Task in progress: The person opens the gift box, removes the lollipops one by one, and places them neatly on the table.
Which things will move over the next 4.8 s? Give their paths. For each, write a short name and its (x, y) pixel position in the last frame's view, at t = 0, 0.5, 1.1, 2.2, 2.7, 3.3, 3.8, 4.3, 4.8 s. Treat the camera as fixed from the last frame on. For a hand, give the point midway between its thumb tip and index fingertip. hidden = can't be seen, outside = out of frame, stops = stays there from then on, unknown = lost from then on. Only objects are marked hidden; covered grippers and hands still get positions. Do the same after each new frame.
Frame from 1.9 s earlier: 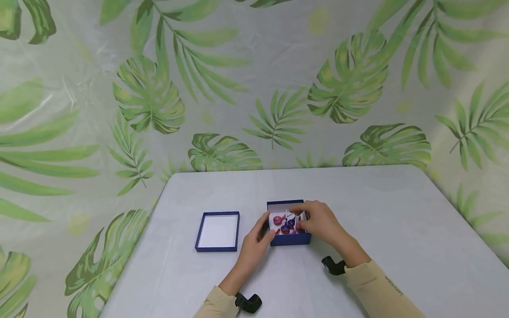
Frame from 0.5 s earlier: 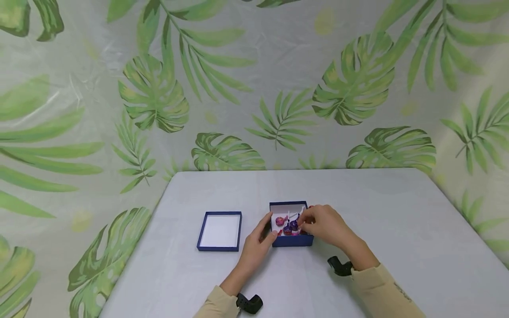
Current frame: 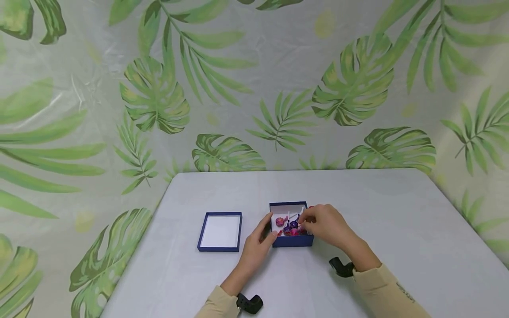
pink lollipop: (294, 231) (296, 227) (302, 219) (317, 216) (316, 225) stops
right hand: (304, 224) (306, 217) (314, 211) (330, 209) (329, 217) (332, 220) (335, 224) stops

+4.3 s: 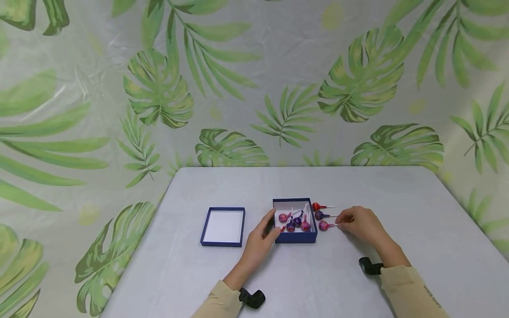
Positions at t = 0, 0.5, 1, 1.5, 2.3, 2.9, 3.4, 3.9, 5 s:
right hand: (339, 224) (339, 223) (340, 224) (340, 213) (316, 206) (294, 216) (285, 225) stops

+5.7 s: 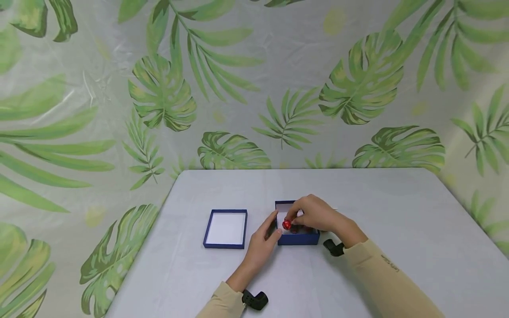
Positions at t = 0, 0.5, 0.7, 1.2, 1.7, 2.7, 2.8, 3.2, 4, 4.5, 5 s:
red lollipop: (287, 224) (298, 215) (306, 214) (323, 217) (331, 228) (333, 240) stops
right hand: (293, 221) (304, 213) (313, 211) (330, 214) (337, 225) (340, 235) (341, 235) (349, 235) (347, 236) (347, 236) (345, 221)

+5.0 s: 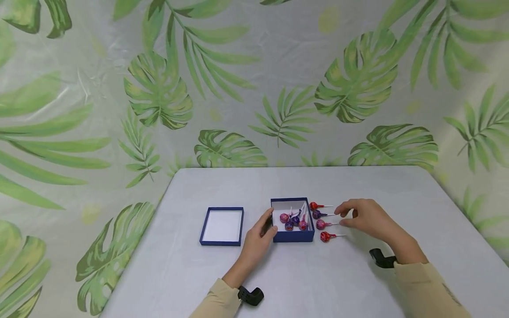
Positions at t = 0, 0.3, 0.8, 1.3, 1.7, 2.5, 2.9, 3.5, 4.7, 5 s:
pink lollipop: (284, 217) (284, 217) (284, 217) (284, 217) (284, 217) (282, 217) (281, 220) (280, 220) (279, 211) (280, 208)
right hand: (339, 218) (329, 212) (309, 210) (295, 214) (289, 216) (283, 215) (281, 216) (281, 220) (280, 212) (281, 209)

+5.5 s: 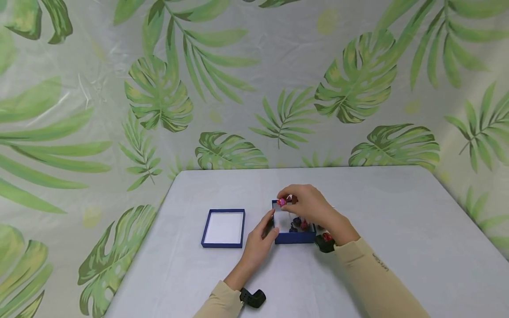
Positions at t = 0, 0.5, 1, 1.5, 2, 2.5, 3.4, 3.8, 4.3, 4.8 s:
pink lollipop: (282, 202) (292, 199) (307, 205) (317, 214) (322, 226) (326, 239) (330, 249) stops
right hand: (283, 203) (293, 201) (307, 207) (318, 216) (322, 227) (326, 240) (332, 249) (351, 250) (352, 248) (351, 244)

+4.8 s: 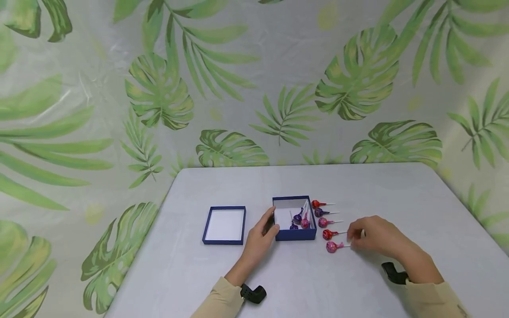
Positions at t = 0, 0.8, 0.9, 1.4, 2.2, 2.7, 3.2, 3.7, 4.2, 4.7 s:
right hand: (352, 241) (318, 213) (313, 211) (295, 213) (296, 221) (288, 221) (300, 221) (301, 222) (296, 221) (303, 210)

